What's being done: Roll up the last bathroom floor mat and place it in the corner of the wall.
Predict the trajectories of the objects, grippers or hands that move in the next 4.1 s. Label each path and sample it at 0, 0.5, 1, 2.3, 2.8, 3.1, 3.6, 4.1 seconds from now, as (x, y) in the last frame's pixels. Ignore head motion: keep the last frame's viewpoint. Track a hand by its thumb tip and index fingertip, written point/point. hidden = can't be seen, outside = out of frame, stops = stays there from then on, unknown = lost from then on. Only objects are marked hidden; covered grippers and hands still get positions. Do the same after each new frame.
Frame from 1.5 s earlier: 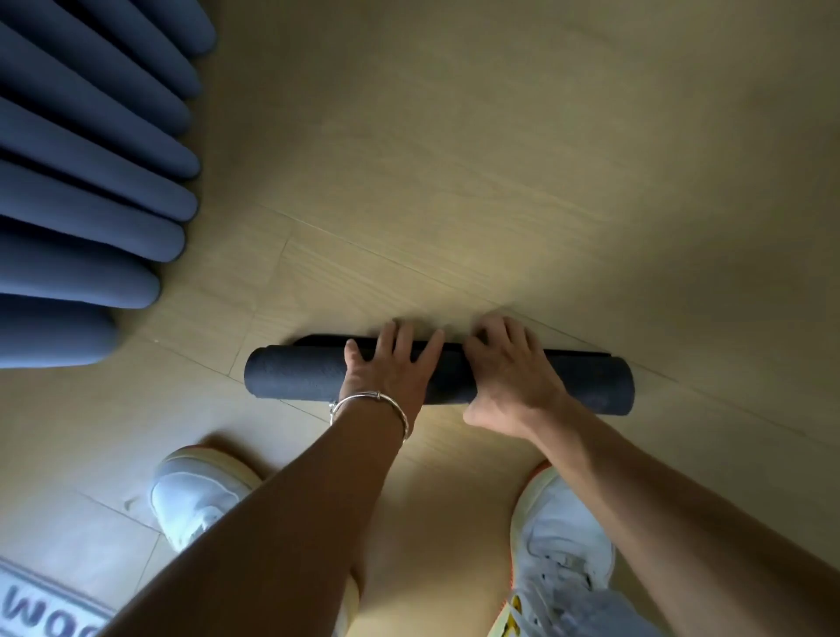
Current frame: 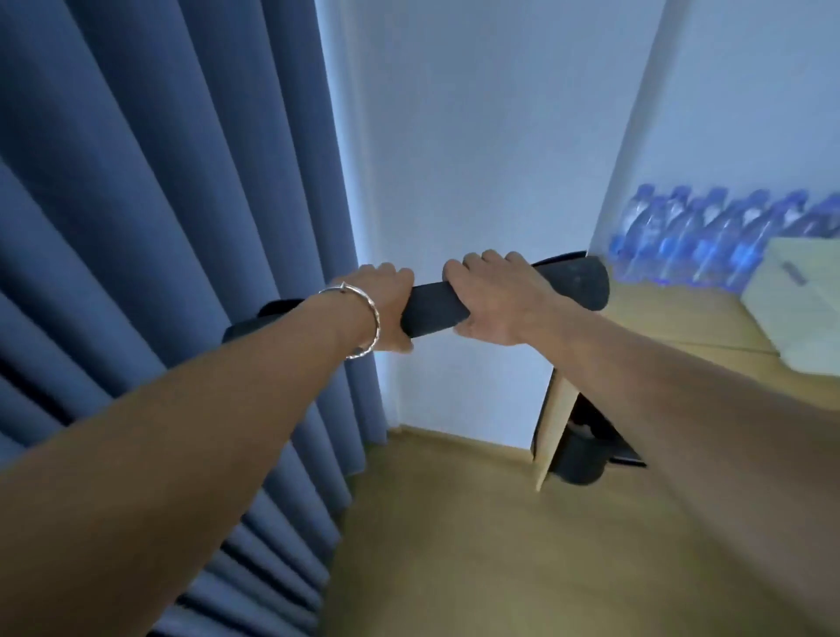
rolled black floor mat: (423, 310) outside outside (467, 131) (434, 243) (435, 307) (438, 402) (450, 437)
left hand: (413, 341)/(401, 301) outside outside (453, 108)/(403, 136) (430, 239)/(416, 249) (432, 306)/(415, 313) (442, 403)/(423, 409) (454, 439)/(442, 440)
right hand: (452, 310)/(450, 274) outside outside (523, 156)/(505, 117) (473, 252)/(461, 232) (470, 312)/(456, 297) (471, 409)/(458, 398) (482, 449)/(475, 442)

